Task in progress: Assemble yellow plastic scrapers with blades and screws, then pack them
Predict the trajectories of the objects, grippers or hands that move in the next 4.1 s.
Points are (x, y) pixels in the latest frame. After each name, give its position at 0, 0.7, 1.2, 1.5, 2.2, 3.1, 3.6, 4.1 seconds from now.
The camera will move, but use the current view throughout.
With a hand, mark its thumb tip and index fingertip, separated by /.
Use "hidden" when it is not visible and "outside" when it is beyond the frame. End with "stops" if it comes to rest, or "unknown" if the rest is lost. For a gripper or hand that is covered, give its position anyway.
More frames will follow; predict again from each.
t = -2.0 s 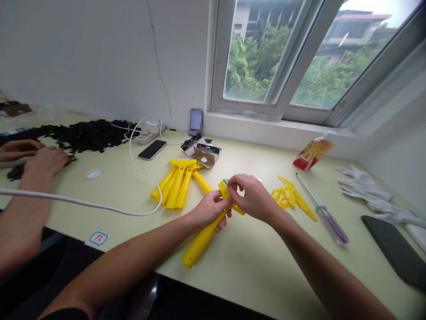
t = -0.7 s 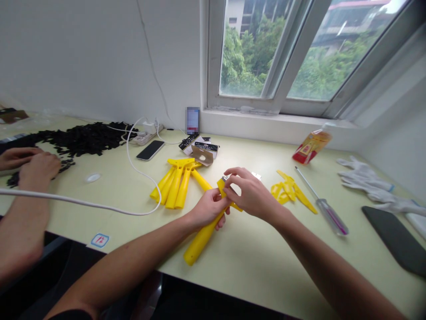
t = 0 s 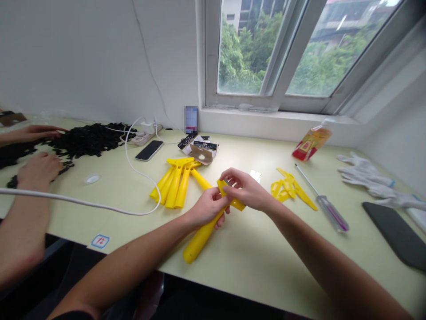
yellow plastic scraper with blade: (210, 226) (210, 225) (210, 223) (219, 197) (202, 201) (204, 204) stops
left hand: (234, 192)/(230, 200) (236, 194)/(230, 200) (236, 193)/(232, 199) (231, 199)/(226, 175) (222, 181)/(219, 177) (222, 178)/(215, 185) (224, 187)/(222, 186) (223, 186)/(222, 186)
right hand: (224, 188)/(221, 183) (224, 186)/(224, 183) (229, 189)/(224, 172) (232, 182)/(230, 169) (237, 174)/(231, 174) (228, 171)/(228, 173) (227, 175)/(227, 165) (225, 176)/(224, 167)

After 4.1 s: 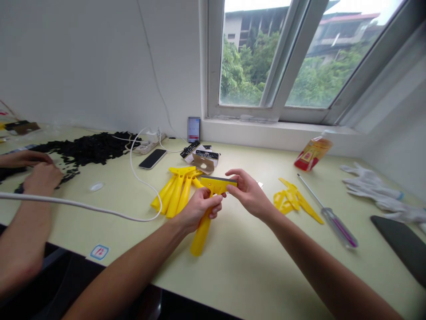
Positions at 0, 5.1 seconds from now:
screwdriver with clear purple handle: (326, 212) (284, 179)
left hand: (224, 197)/(224, 196) (220, 192)/(216, 192)
right hand: (227, 186)/(225, 177) (298, 174)/(304, 147)

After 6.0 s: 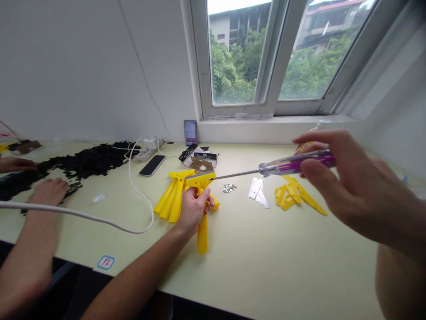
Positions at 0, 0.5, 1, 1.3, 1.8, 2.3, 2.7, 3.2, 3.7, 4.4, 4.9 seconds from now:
screwdriver with clear purple handle: (273, 169) (266, 168) (264, 166) (259, 166) (254, 164) (254, 163) (257, 163) (279, 155) (267, 165) (260, 168) (260, 168)
left hand: (213, 187)/(208, 192) (211, 185)/(207, 191) (211, 185)/(208, 191) (208, 184)/(205, 188) (206, 184)/(204, 190) (205, 183)/(203, 191) (208, 184)/(205, 192) (210, 184)/(206, 192) (217, 188)/(213, 191) (203, 184)/(214, 184) (213, 187)/(205, 191)
right hand: (301, 168)/(291, 147) (295, 159)/(296, 151) (292, 151)/(293, 148) (282, 155)/(287, 150) (275, 157)/(275, 149) (272, 157)/(272, 146) (270, 165)/(270, 148) (306, 132)/(296, 142) (272, 170)/(272, 164) (232, 187)/(231, 190) (232, 190)/(230, 193)

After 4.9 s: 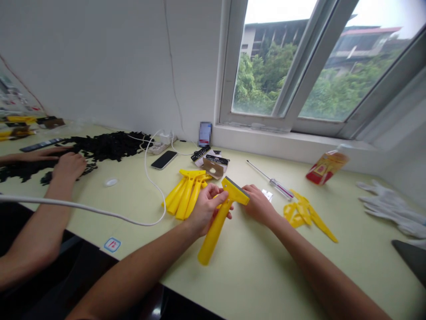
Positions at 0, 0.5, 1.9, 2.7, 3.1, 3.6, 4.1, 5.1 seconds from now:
yellow plastic scraper with blade: (220, 218) (222, 219) (225, 205) (223, 195) (219, 212) (219, 208) (227, 213) (231, 223)
left hand: (229, 192)/(218, 194) (232, 196)/(218, 202) (237, 207)/(232, 187) (225, 201)/(237, 187) (232, 195)/(231, 178) (227, 191)/(224, 177) (236, 198)/(235, 184) (238, 206)/(237, 198)
right hand: (241, 198)/(238, 200) (248, 191)/(249, 194) (240, 192)/(241, 181) (249, 187)/(242, 185) (234, 198)/(230, 199) (237, 195)/(234, 196) (248, 183)/(247, 183) (243, 196)/(242, 197)

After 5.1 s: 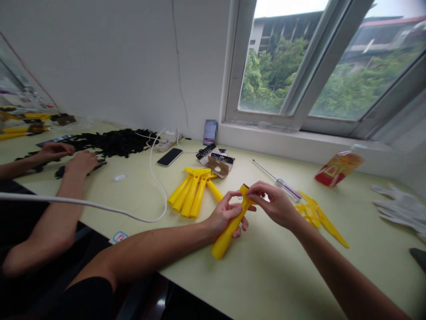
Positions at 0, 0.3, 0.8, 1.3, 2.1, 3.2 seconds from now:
screwdriver with clear purple handle: (279, 182) (279, 182) (279, 182) (278, 182) (332, 189) (323, 191)
right hand: (248, 195)/(247, 196) (248, 195)/(248, 196) (248, 198)/(246, 193) (284, 187)/(286, 183) (352, 174)/(358, 181) (344, 174)/(355, 179)

